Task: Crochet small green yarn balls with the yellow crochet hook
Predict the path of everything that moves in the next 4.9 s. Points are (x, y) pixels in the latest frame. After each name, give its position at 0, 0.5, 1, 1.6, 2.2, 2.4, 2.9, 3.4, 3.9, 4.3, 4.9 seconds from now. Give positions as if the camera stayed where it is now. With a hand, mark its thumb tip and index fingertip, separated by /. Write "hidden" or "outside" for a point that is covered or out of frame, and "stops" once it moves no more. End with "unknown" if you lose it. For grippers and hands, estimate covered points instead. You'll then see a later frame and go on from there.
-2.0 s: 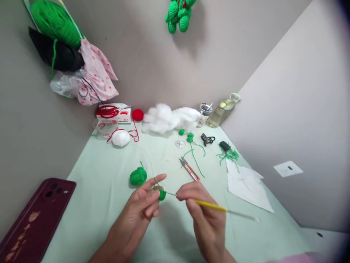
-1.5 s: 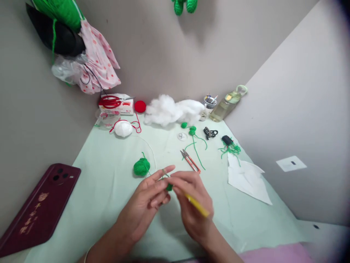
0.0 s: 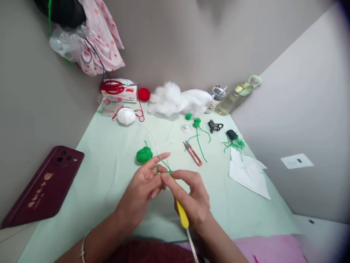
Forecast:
yellow crochet hook: (182, 212) (195, 198) (208, 170) (185, 211) (185, 205) (212, 170) (206, 167) (206, 200) (214, 181) (201, 189) (203, 178)
green yarn ball: (144, 155) (137, 168) (138, 165) stops
right hand: (176, 184)/(164, 177) (178, 177)/(169, 172) (188, 167)/(180, 168) (179, 183)/(168, 178) (177, 177)/(168, 173) (190, 169)/(180, 169) (192, 166)/(183, 169) (180, 185)/(169, 181) (190, 176)/(180, 175) (182, 177)/(173, 176) (180, 173)/(171, 172)

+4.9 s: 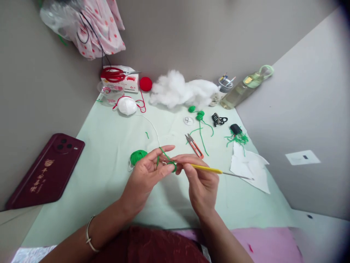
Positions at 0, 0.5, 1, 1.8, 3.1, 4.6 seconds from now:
yellow crochet hook: (206, 169) (188, 189) (206, 158) (211, 164) (212, 165) (215, 159)
right hand: (182, 164)/(173, 162) (180, 165)/(172, 162) (189, 157)/(181, 157) (190, 157)/(181, 157) (191, 163)/(182, 166) (197, 157)/(186, 160)

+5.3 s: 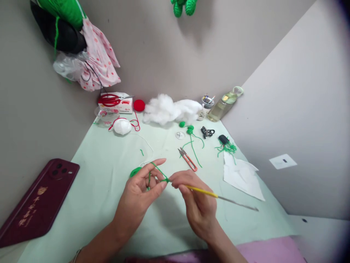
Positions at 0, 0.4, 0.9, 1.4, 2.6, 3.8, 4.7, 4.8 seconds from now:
yellow crochet hook: (202, 191) (210, 177) (198, 186) (208, 187) (201, 179) (200, 210) (203, 179) (194, 181)
left hand: (168, 178)/(164, 160) (169, 173)/(169, 161) (171, 172)/(171, 163) (167, 172)/(165, 167) (169, 177)/(161, 156) (171, 179)/(164, 160) (166, 174)/(167, 163) (169, 177)/(168, 164)
right hand: (180, 184)/(170, 185) (187, 175)/(177, 177) (178, 179)/(170, 174) (187, 180)/(178, 178) (185, 174)/(176, 173) (178, 189)/(167, 187) (183, 177)/(174, 177) (179, 177)/(171, 177)

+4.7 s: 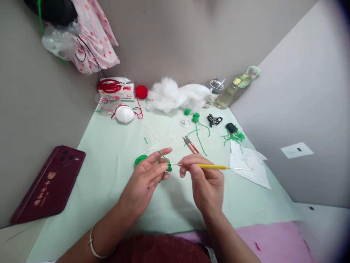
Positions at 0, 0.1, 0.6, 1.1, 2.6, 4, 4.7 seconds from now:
yellow crochet hook: (212, 167) (201, 168) (210, 159) (205, 193) (208, 157) (210, 182) (192, 184)
right hand: (190, 164)/(180, 164) (185, 164)/(177, 164) (194, 159)/(183, 164) (185, 178)/(173, 174) (195, 156)/(184, 161) (185, 174)/(175, 173) (177, 168)/(167, 164)

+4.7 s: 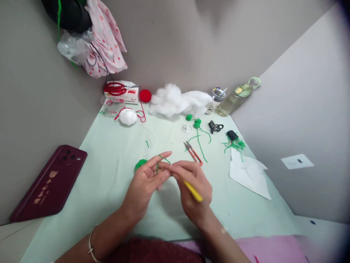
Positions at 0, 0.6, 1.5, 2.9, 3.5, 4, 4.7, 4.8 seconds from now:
yellow crochet hook: (192, 191) (203, 163) (212, 182) (190, 199) (206, 164) (202, 197) (183, 200) (205, 181)
right hand: (178, 173)/(169, 169) (190, 163)/(181, 165) (190, 175)/(180, 174) (180, 177)/(172, 170) (194, 164)/(184, 168) (180, 181)/(170, 176) (177, 177)/(170, 171) (185, 173)/(177, 169)

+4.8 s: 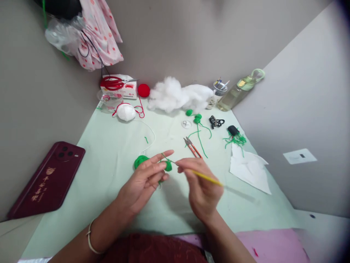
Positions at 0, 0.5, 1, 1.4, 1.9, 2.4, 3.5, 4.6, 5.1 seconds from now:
yellow crochet hook: (206, 177) (205, 159) (186, 202) (203, 167) (206, 164) (210, 162) (210, 173) (209, 163) (214, 166)
right hand: (184, 169)/(176, 164) (192, 159)/(182, 160) (177, 178)/(167, 171) (186, 164)/(176, 164) (190, 162)/(182, 162) (193, 162)/(183, 165) (186, 166)/(177, 162) (190, 162)/(180, 162) (189, 165)/(180, 162)

